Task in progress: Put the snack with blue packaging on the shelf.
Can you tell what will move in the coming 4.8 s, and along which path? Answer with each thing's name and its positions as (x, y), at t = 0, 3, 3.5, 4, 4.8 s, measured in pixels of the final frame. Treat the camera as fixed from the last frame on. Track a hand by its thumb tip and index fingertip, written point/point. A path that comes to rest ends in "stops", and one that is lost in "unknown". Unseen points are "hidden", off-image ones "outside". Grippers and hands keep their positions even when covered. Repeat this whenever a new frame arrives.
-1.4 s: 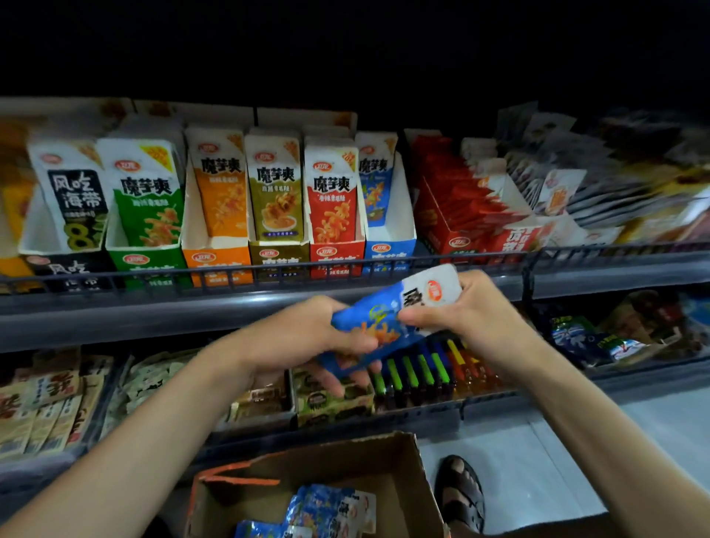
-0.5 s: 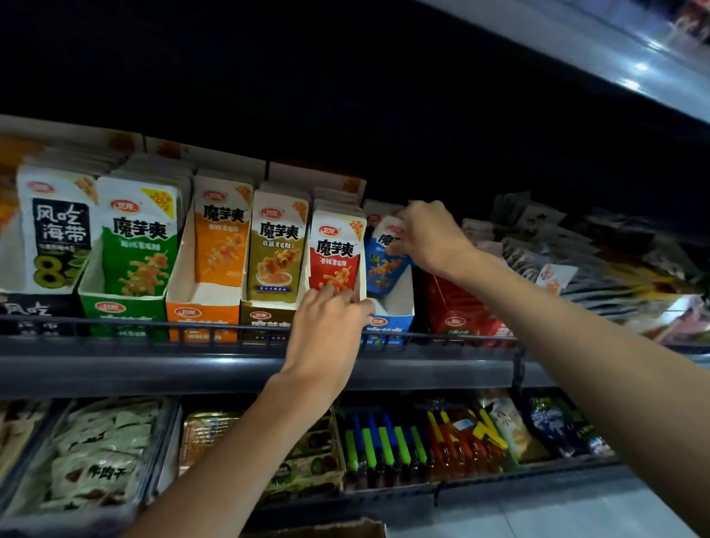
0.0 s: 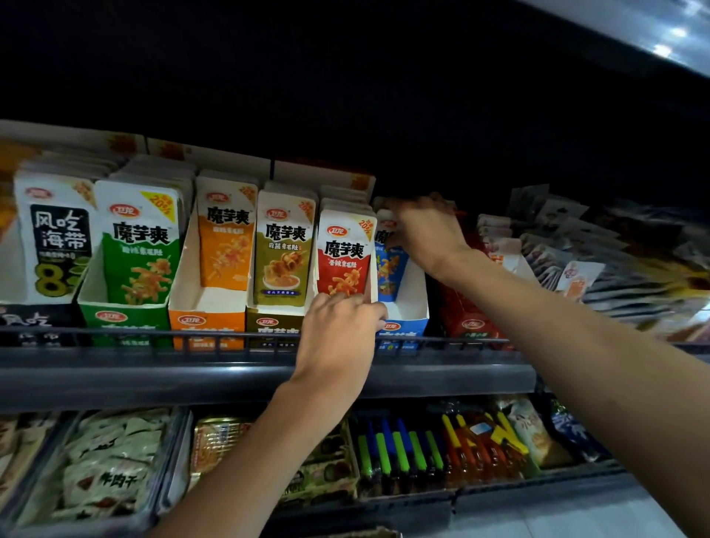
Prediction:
blue snack packet bunch: hidden outside outside (356, 461) (355, 452)
right hand: (391, 239)/(385, 201) outside outside (360, 460)/(346, 449) (336, 438)/(361, 370)

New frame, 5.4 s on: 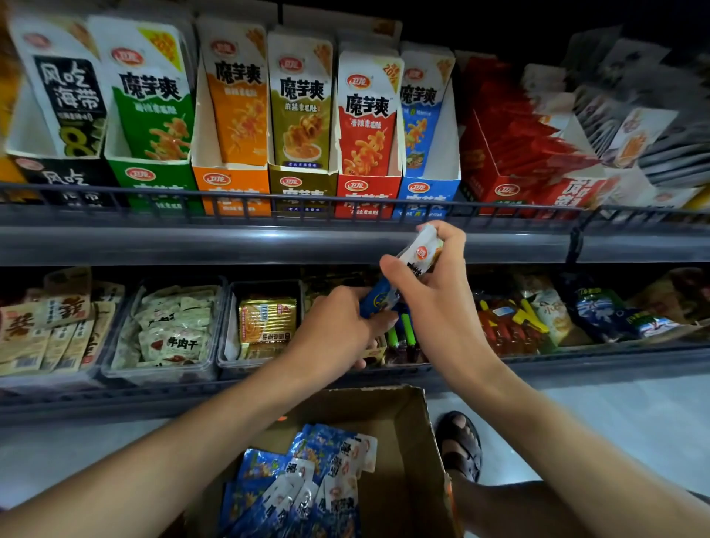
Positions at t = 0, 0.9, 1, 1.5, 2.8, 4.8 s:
blue snack packet bunch: (404, 272) (397, 279) (416, 261) (529, 63) (417, 119) hidden
left hand: (396, 309)/(389, 304) (386, 310)/(382, 305) (400, 296)/(399, 290) (415, 183)/(412, 155) (414, 165)/(410, 172) unknown
right hand: (380, 260)/(412, 229) (407, 282)/(406, 270) (418, 267)/(418, 256) (528, 71)/(541, 80) (429, 121)/(420, 94) (318, 529)/(352, 498)

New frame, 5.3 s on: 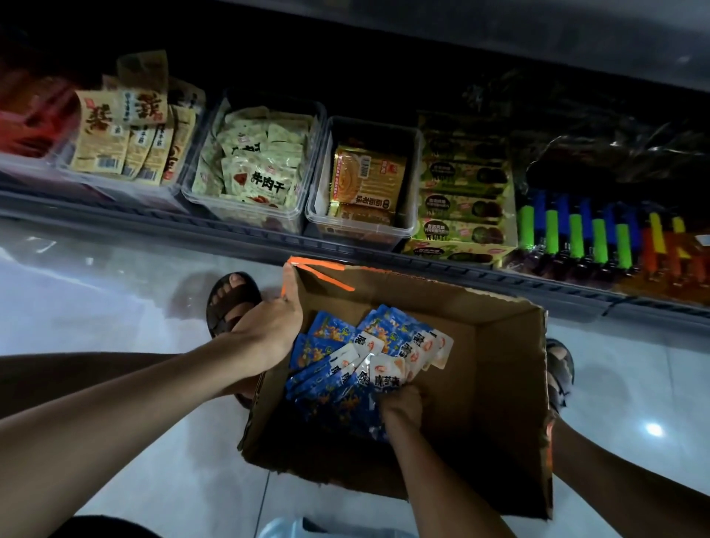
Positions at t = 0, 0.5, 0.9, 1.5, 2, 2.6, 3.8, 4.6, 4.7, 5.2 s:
blue snack packet bunch: (379, 394) (405, 376) (618, 230) outside outside outside outside hidden outside outside
right hand: (369, 392)/(397, 395) (397, 377)/(409, 369) (642, 223)/(582, 211) outside/(673, 110) outside/(670, 122) outside outside unknown

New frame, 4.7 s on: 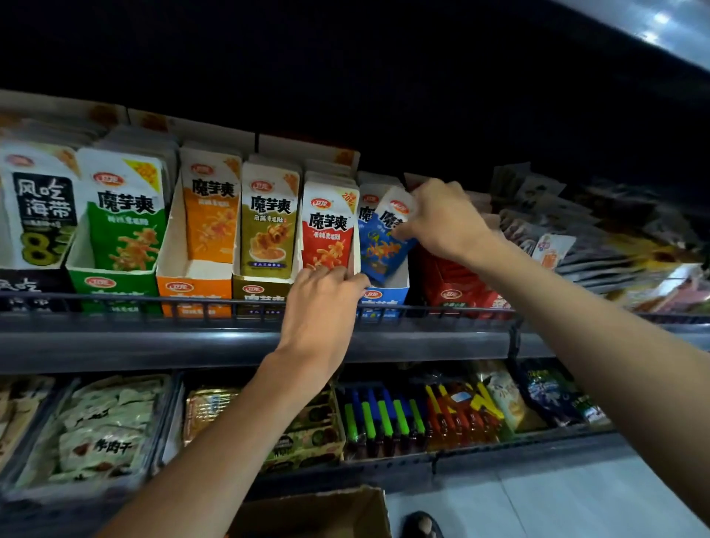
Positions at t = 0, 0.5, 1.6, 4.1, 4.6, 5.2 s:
blue snack packet bunch: (387, 235) (376, 237) (373, 238) hidden (377, 233) (377, 233)
blue snack packet bunch: hidden hidden hidden outside (309, 473) (338, 430)
left hand: (348, 301)/(358, 294) (353, 297)/(359, 288) (363, 294)/(370, 270) outside/(126, 524) (301, 436)/(319, 471) (342, 460)/(363, 477)
right hand: (393, 231)/(409, 217) (383, 227)/(378, 187) (386, 245)/(384, 232) outside (350, 432)/(338, 421) (368, 383)/(352, 356)

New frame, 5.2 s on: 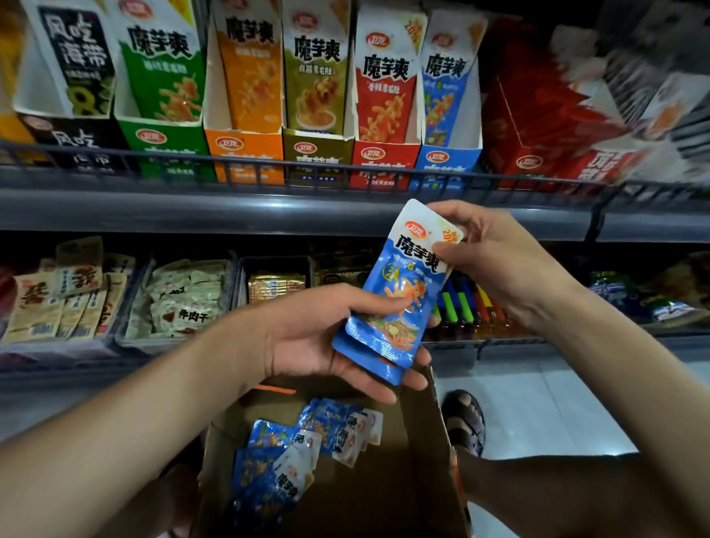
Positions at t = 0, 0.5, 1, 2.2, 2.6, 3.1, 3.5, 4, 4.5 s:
blue snack packet bunch: (399, 291) (394, 280) (405, 285) (413, 250) (414, 268) (511, 182) (545, 39) (454, 82) (440, 88)
left hand: (407, 311)/(426, 331) (388, 317)/(403, 309) (409, 311)/(432, 325) (402, 286)/(394, 292) (408, 301)/(406, 307) (422, 157)/(432, 164) (430, 148)/(426, 138) (428, 142)/(427, 148) (428, 144)/(428, 142)
right hand: (429, 252)/(413, 222) (420, 221)/(410, 218) (422, 221)/(426, 230) (402, 222)/(422, 214) (443, 281)/(432, 261) (540, 185)/(534, 174) (544, 45)/(562, 45) (460, 87)/(485, 58) (448, 90)/(455, 9)

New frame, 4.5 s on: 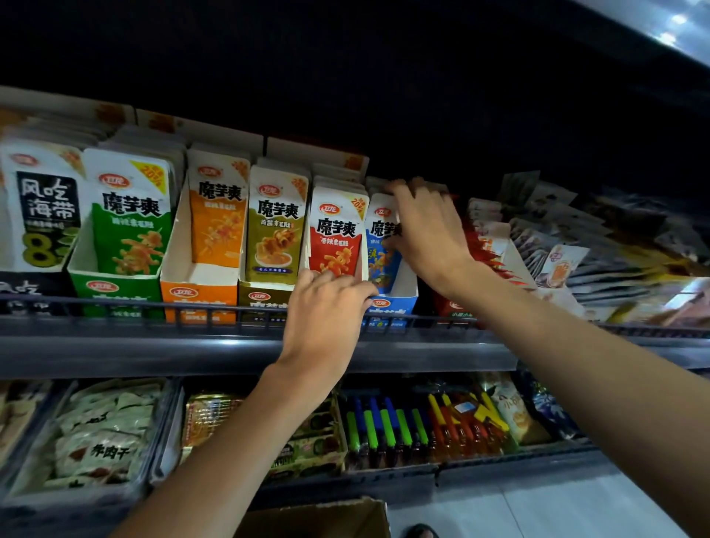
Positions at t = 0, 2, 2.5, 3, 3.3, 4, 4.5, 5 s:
blue snack packet bunch: hidden outside outside outside outside (308, 478) (305, 449) (328, 417)
left hand: (372, 293)/(372, 289) outside unknown
right hand: (389, 244)/(392, 189) outside outside outside outside (344, 406)/(330, 366) (331, 378)/(326, 351) (327, 372)/(340, 365)

